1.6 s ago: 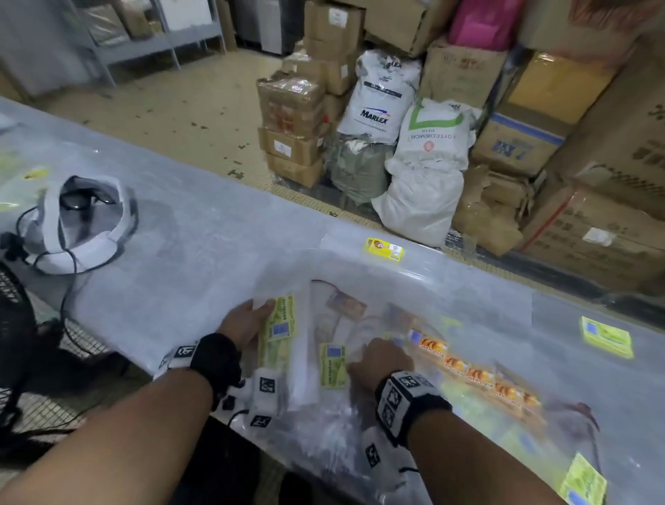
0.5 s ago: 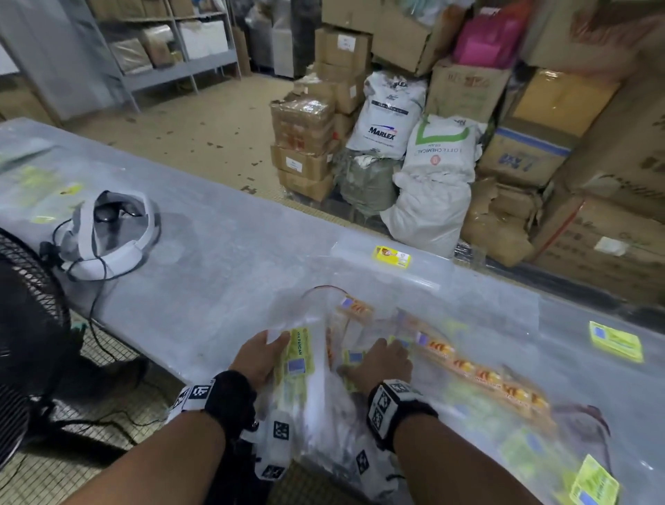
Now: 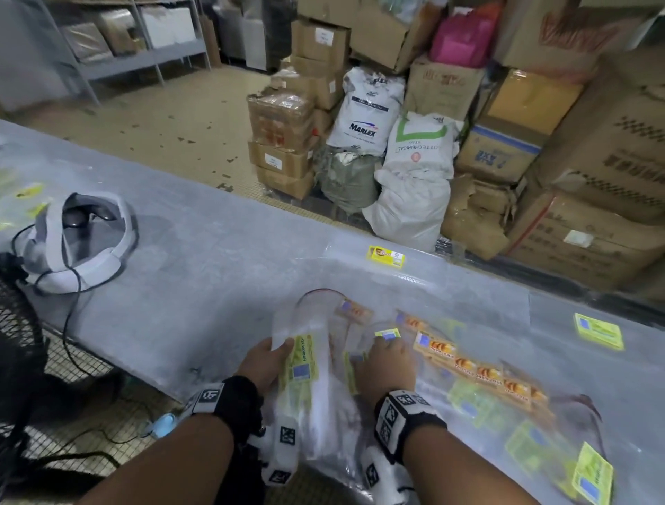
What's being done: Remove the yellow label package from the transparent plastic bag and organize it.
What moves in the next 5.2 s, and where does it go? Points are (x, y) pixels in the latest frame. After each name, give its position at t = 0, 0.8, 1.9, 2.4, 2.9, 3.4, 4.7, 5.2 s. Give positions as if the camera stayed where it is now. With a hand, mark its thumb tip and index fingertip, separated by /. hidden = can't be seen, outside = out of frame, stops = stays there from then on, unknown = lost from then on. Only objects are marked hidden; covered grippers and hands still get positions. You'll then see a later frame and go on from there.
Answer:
stack of clear yellow-label bags: (306, 375) (309, 373) (308, 381) (321, 379) (327, 376) (318, 357) (282, 364) (310, 334)
clear bag with yellow label: (352, 373) (362, 373) (362, 380) (364, 381) (366, 382) (367, 383) hidden hidden
left hand: (292, 341)/(296, 346) (297, 336)/(302, 341) (296, 346)/(301, 348) (312, 339)/(314, 345) (321, 337)/(325, 348) (309, 327)/(311, 328) (270, 323)/(270, 327) (301, 324)/(305, 325)
right hand: (355, 355)/(379, 344) (382, 361)/(397, 346) (380, 401)/(389, 395) (371, 375)/(388, 366) (362, 373)/(359, 372) (379, 329)/(374, 329) (349, 364)/(358, 363) (302, 344)/(304, 344)

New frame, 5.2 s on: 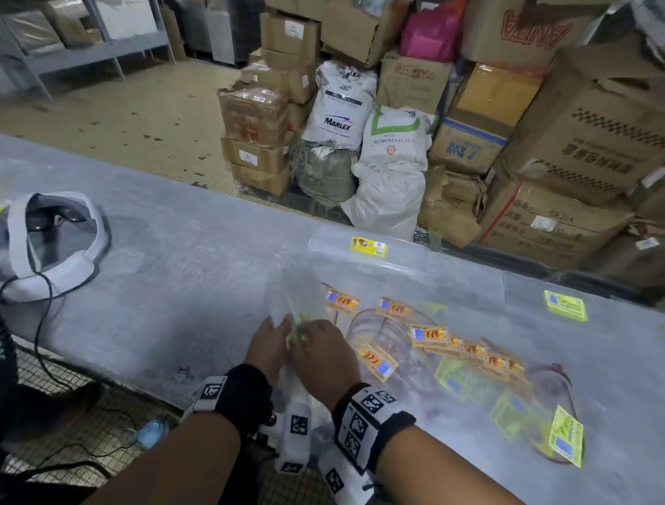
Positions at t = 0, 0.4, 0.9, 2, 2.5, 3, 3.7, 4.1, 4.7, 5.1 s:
stack of clear yellow-label bags: (300, 325) (319, 317) (385, 336) (571, 311) (548, 315) (540, 323) (545, 346) (582, 353) outside outside
clear bag with yellow label: (566, 435) (566, 435) (566, 435) (566, 435) (566, 435) (566, 435) (627, 371) (615, 361) hidden hidden
left hand: (291, 316)/(295, 317) (317, 314)/(316, 313) (388, 313)/(376, 315) (560, 317)/(572, 300) (544, 309)/(551, 300) (534, 320)/(541, 309) (540, 343)/(542, 320) (588, 332)/(587, 327) (660, 331)/outside outside
right hand: (294, 334)/(296, 334) (313, 334)/(313, 329) (398, 349)/(395, 337) (576, 318)/(583, 318) (599, 382)/(600, 376) (595, 404)/(600, 400) (631, 333)/(631, 323) (621, 327)/(625, 315) outside outside

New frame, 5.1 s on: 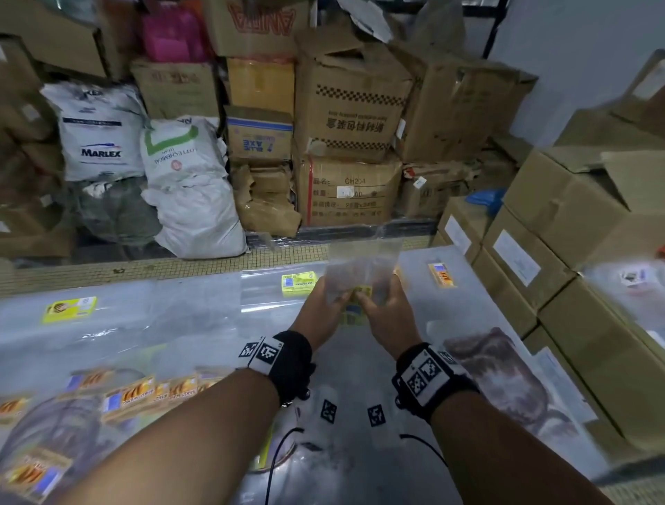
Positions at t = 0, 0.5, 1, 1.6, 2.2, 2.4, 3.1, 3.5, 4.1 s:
stack of clear yellow-label bags: (359, 297) (355, 303) (354, 304) (344, 295) (362, 318) (362, 329) (304, 287) (284, 278) (291, 279)
left hand: (348, 288)/(350, 277) (352, 298)/(347, 292) (342, 301)/(340, 296) (315, 300)/(319, 287) (336, 308)/(345, 300) (332, 319)/(342, 309) (268, 274)/(256, 268) (237, 282)/(247, 282) (250, 281)/(250, 281)
right hand: (359, 292)/(373, 279) (357, 300)/(368, 285) (358, 300)/(368, 297) (369, 292)/(390, 278) (392, 317)/(404, 316) (392, 328)/(401, 326) (354, 290)/(351, 285) (326, 272)/(331, 265) (331, 270)/(335, 263)

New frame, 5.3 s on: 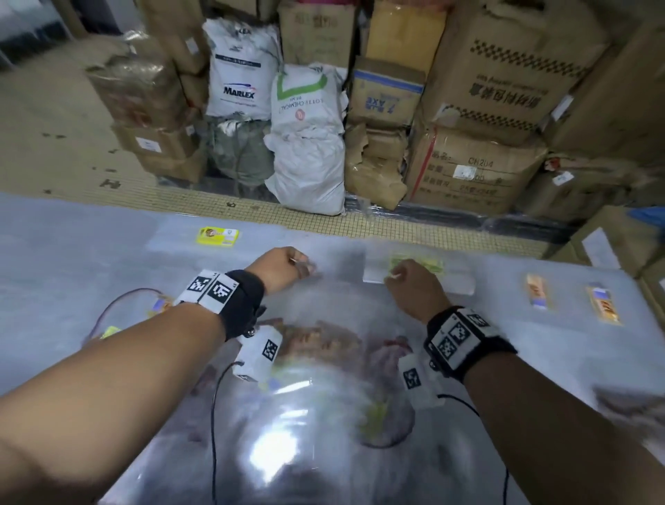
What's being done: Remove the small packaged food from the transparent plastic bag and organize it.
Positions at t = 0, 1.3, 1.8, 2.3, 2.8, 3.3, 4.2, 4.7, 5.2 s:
stack of clear orange-label bags: hidden (257, 361) (233, 328) (211, 326) (220, 330) (242, 338) (251, 330) (240, 340) (206, 340)
clear bag with orange label: hidden hidden hidden (285, 338) (292, 344) (292, 322) hidden hidden hidden
left hand: (309, 267)/(306, 266) (221, 327)/(223, 339) (215, 310)/(214, 299) (177, 306)/(183, 297) (184, 314)/(194, 303) (215, 318)/(225, 310) (227, 312)/(224, 313) (225, 306)/(222, 304) (178, 314)/(182, 284)
right hand: (388, 277)/(391, 274) (299, 341)/(298, 337) (276, 313)/(278, 314) (305, 365)/(319, 359) (302, 357)/(312, 360) (321, 335)/(315, 331) (286, 302)/(274, 300) (276, 303)/(272, 317) (319, 354)/(347, 346)

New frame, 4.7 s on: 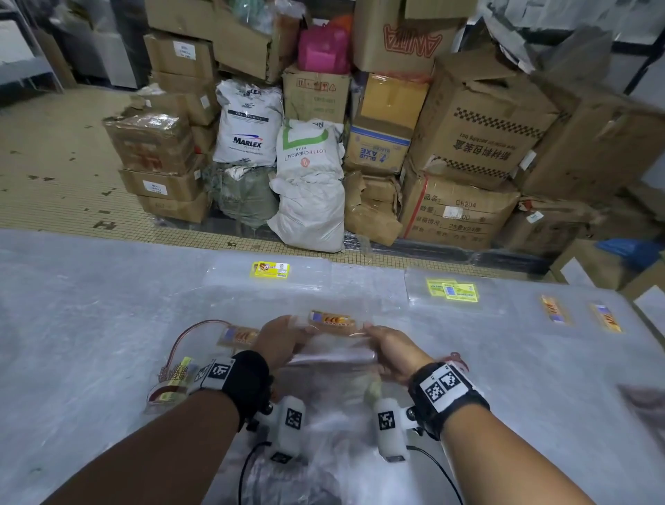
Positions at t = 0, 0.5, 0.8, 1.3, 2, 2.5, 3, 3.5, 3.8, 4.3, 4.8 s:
stack of clear orange-label bags: (330, 359) (290, 363) (284, 366) (282, 366) (307, 364) (302, 366) (287, 362) (293, 368) (295, 373) (296, 377) (289, 389)
clear bag with orange label: hidden (372, 365) (373, 366) (358, 320) (313, 325) hidden hidden hidden hidden hidden hidden
clear bag with orange label: hidden hidden hidden hidden hidden hidden (378, 371) (392, 374) (391, 362) (386, 363) (391, 345)
left hand: (320, 328)/(309, 327) (264, 339)/(263, 312) (259, 342)/(256, 318) (263, 346)/(260, 330) (275, 341)/(278, 337) (285, 330)/(279, 325) (268, 329)/(264, 323) (273, 335)/(271, 327) (279, 335)/(274, 333) (280, 341)/(276, 333) (275, 345)/(255, 330)
right hand: (360, 324)/(353, 337) (390, 372)/(409, 364) (397, 371)/(409, 364) (394, 318)/(391, 314) (334, 329)/(342, 332) (340, 322)/(353, 323) (391, 365)/(425, 368) (408, 374)/(430, 373) (431, 350)/(428, 342) (399, 379)/(417, 380) (426, 348)/(422, 345)

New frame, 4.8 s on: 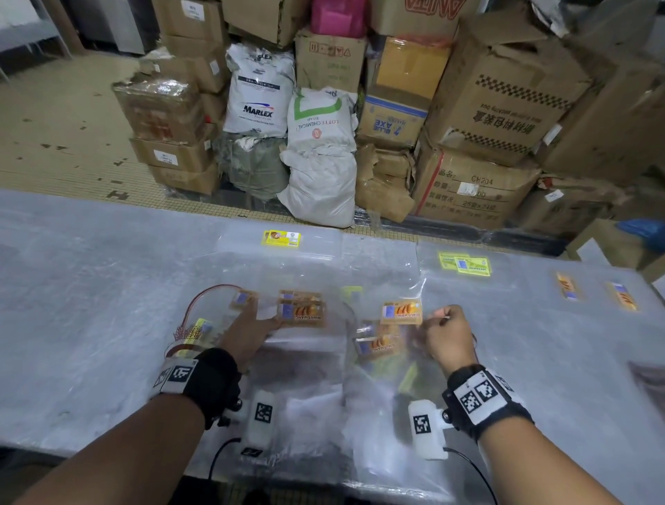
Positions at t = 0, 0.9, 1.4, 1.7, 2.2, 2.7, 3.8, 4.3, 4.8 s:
stack of clear orange-label bags: (299, 351) (300, 357) (263, 374) (265, 399) (272, 399) (277, 384) (213, 393) (192, 393) (181, 383)
clear bag with orange label: (401, 312) (302, 313) hidden hidden hidden hidden hidden hidden hidden
clear bag with orange label: hidden hidden (381, 330) (397, 346) (363, 336) (310, 333) hidden hidden hidden
clear bag with orange label: hidden hidden (335, 325) (335, 325) (335, 325) (335, 325) (335, 325) (283, 352) (256, 334)
left hand: (287, 308)/(267, 295) (277, 312)/(273, 304) (243, 340)/(242, 323) (242, 367)/(244, 351) (252, 355)/(247, 346) (265, 352)/(247, 337) (194, 352)/(190, 355) (168, 358)/(160, 357) (147, 348)/(138, 344)
right hand: (436, 317)/(432, 314) (339, 309)/(344, 312) (376, 348)/(402, 334) (384, 348)/(426, 334) (369, 330)/(370, 313) (323, 322)/(325, 312) (298, 339)/(327, 316) (301, 335)/(300, 316) (260, 301)/(249, 294)

